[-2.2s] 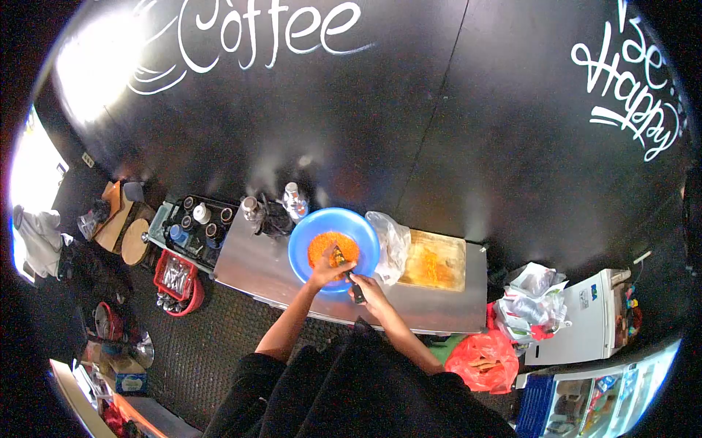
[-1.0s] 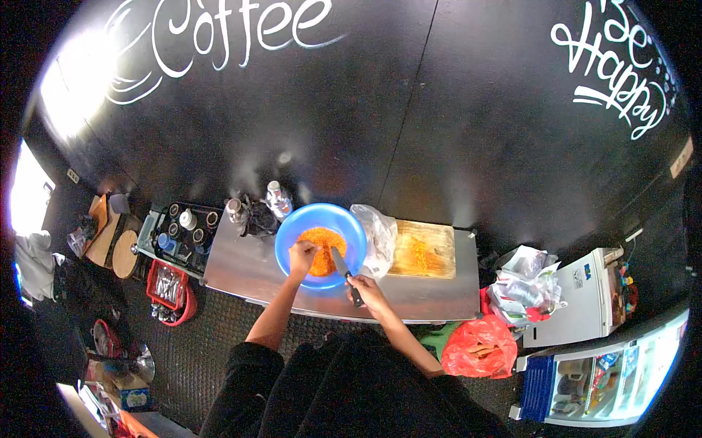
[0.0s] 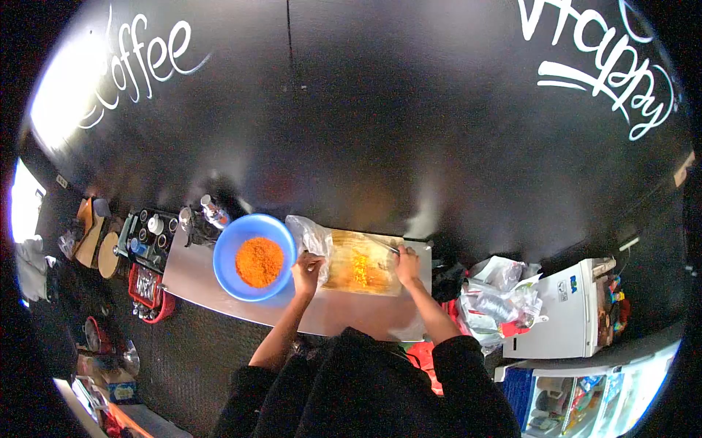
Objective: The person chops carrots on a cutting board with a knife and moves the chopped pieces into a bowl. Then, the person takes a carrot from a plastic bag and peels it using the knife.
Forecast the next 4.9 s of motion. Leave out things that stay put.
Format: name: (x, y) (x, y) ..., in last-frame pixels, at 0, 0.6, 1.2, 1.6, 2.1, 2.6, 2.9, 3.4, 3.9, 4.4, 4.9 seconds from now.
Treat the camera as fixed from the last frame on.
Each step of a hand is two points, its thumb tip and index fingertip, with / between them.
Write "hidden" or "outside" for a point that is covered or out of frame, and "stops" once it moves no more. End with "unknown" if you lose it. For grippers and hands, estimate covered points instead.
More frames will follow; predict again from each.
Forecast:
black-handled kitchen knife: (388, 249) (374, 266) (384, 265) (403, 278) (369, 287) (366, 282) (332, 275) (268, 278) (268, 290) (264, 296) (267, 292)
chopped carrot pieces: (361, 272) (361, 272) (361, 272) (361, 272) (358, 275) (357, 269) (320, 260) (257, 267) stops
left hand: (320, 261)/(321, 258) (334, 279)/(338, 271) (350, 283)/(346, 270) (351, 284)/(348, 268) (358, 285)/(358, 266) (357, 273)/(356, 261) (322, 267)/(319, 254) (251, 271)/(248, 264) (265, 277)/(247, 259) (255, 263)/(244, 252) (250, 266)/(248, 261)
right hand: (396, 254)/(401, 249) (392, 268)/(388, 261) (398, 272)/(399, 264) (408, 285)/(413, 282) (373, 296)/(379, 295) (371, 289)/(377, 287) (339, 282)/(345, 281) (277, 286)/(283, 286) (271, 293)/(272, 300) (269, 304)/(269, 311) (272, 301)/(273, 307)

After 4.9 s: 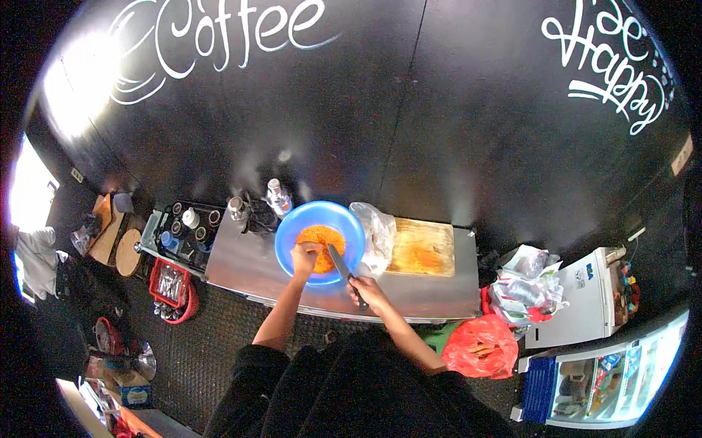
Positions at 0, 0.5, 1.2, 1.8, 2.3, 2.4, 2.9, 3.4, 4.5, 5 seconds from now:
black-handled kitchen knife: (344, 272) (387, 256) (430, 251) (440, 263) (434, 273) (430, 273) (419, 274) (399, 247) (337, 273) (339, 281)
left hand: (320, 249)/(318, 245) (344, 245)/(346, 237) (396, 263)/(397, 259) (407, 264)/(406, 253) (414, 272)/(410, 258) (413, 272)/(410, 259) (420, 263)/(422, 256) (390, 236)/(389, 226) (336, 255)/(307, 235) (324, 246)/(321, 242)
right hand: (350, 280)/(349, 287) (394, 265)/(397, 262) (441, 255)/(442, 247) (446, 268)/(450, 267) (437, 283)/(441, 282) (433, 282)/(436, 281) (422, 283)/(424, 284) (401, 253)/(401, 258) (341, 274)/(338, 283) (344, 285)/(343, 292)

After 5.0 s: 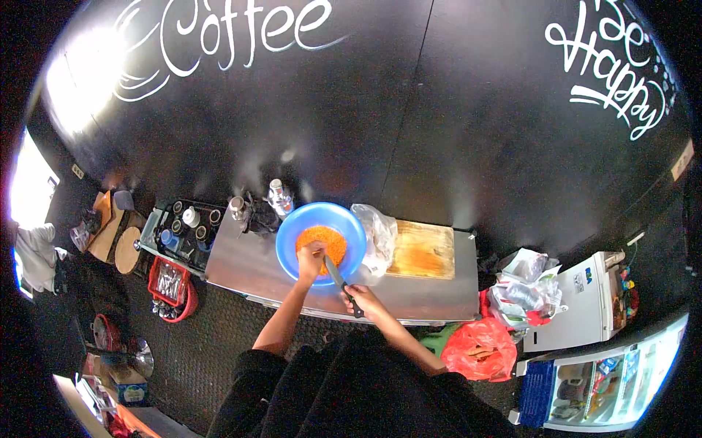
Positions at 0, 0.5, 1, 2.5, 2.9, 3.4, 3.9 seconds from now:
black-handled kitchen knife: (340, 283) (345, 278) (383, 269) (423, 263) (353, 268) (343, 273) (402, 267)
left hand: (325, 247)/(323, 243) (317, 254)/(324, 247) (339, 239)/(338, 236) (413, 254)/(412, 244) (330, 243)/(327, 243) (317, 254)/(316, 248) (348, 274)/(348, 265)
right hand: (345, 287)/(344, 293) (350, 282)/(348, 289) (384, 276)/(381, 280) (431, 275)/(431, 274) (364, 276)/(364, 279) (356, 289)/(360, 286) (403, 287)/(407, 273)

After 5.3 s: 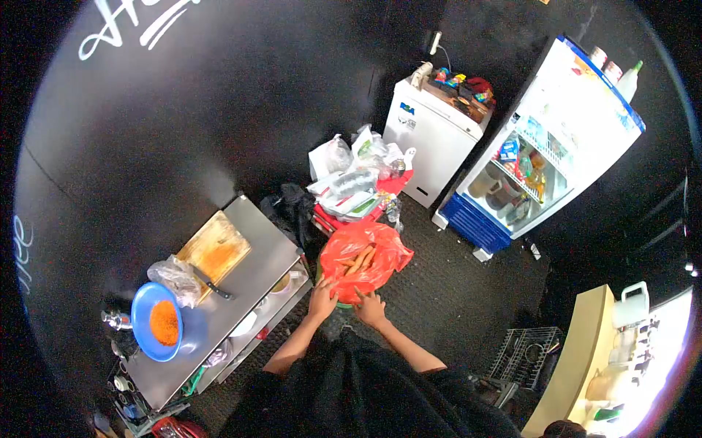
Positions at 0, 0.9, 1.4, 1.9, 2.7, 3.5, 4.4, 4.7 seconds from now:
whole carrot: hidden hidden hidden hidden hidden hidden (372, 263) (370, 243)
left hand: (337, 293)/(337, 282) (346, 284)/(350, 267) (336, 282)/(331, 277) (322, 271)/(320, 269) (336, 263)/(336, 256) (355, 293)/(354, 278) (349, 293)/(348, 281) (350, 273)/(343, 262)
right hand: (354, 306)/(357, 286) (364, 287)/(365, 269) (369, 282)/(371, 281) (353, 271)/(350, 264) (360, 295)/(351, 287) (373, 266)/(371, 265) (372, 259)/(371, 262) (367, 241)/(366, 245)

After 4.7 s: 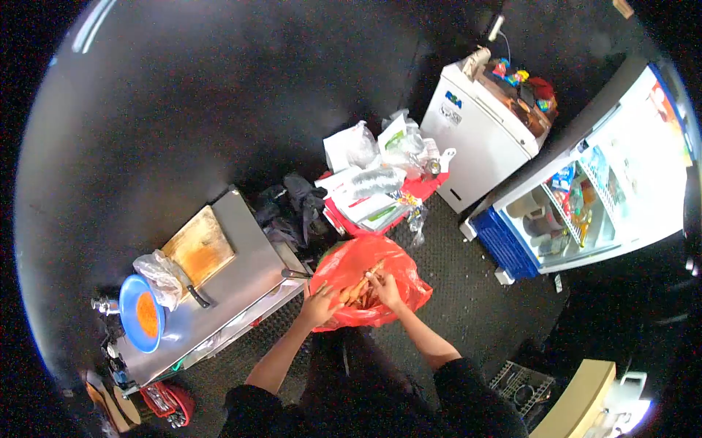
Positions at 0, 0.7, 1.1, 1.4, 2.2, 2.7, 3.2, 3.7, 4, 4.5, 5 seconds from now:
black-handled kitchen knife: (191, 289) (191, 289) (191, 289) (184, 279) (123, 274) (118, 272) (103, 270) (104, 268) stops
whole carrot: (372, 277) (219, 302) (144, 301) (131, 319) (118, 282) (123, 270) (101, 275) (99, 276) (108, 269) (107, 280) (98, 280)
left hand: (342, 306)/(337, 290) (210, 334)/(213, 316) (156, 330)/(155, 314) (146, 328)/(142, 315) (125, 280)/(122, 273) (131, 273)/(126, 275) (114, 272)/(106, 258) (111, 271)/(106, 266) (117, 266)/(115, 251) (120, 265)/(116, 251) (100, 262)/(105, 243)
right hand: (369, 275)/(368, 277) (222, 285)/(214, 281) (186, 296)/(193, 292) (193, 297)/(194, 279) (133, 284)/(128, 268) (126, 279)/(115, 254) (110, 277)/(103, 253) (112, 276)/(109, 256) (109, 275)/(104, 250) stops

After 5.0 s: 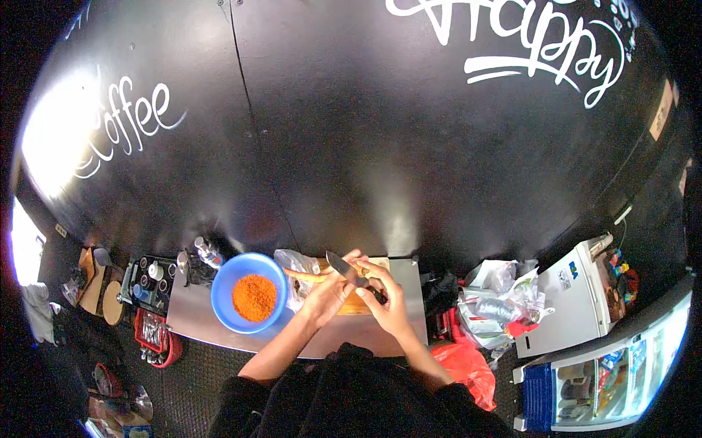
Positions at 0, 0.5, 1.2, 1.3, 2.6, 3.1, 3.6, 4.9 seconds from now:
black-handled kitchen knife: (354, 276) (347, 282) (338, 278) (337, 282) (345, 272) (347, 270) (356, 254) (279, 299)
whole carrot: (318, 277) (310, 279) (310, 285) (312, 284) (324, 267) (334, 261) (329, 265) (224, 306)
left hand: (347, 270)/(355, 253) (346, 281)/(351, 264) (338, 277)/(343, 266) (335, 275)/(341, 268) (343, 278)/(348, 270) (352, 277)/(353, 263) (351, 274)/(351, 257) (239, 313)/(242, 309)
right hand: (360, 288)/(366, 261) (358, 293)/(363, 265) (353, 289)/(354, 265) (352, 292)/(353, 265) (355, 290)/(356, 265) (358, 290)/(362, 263) (366, 274)/(363, 255) (299, 277)/(295, 287)

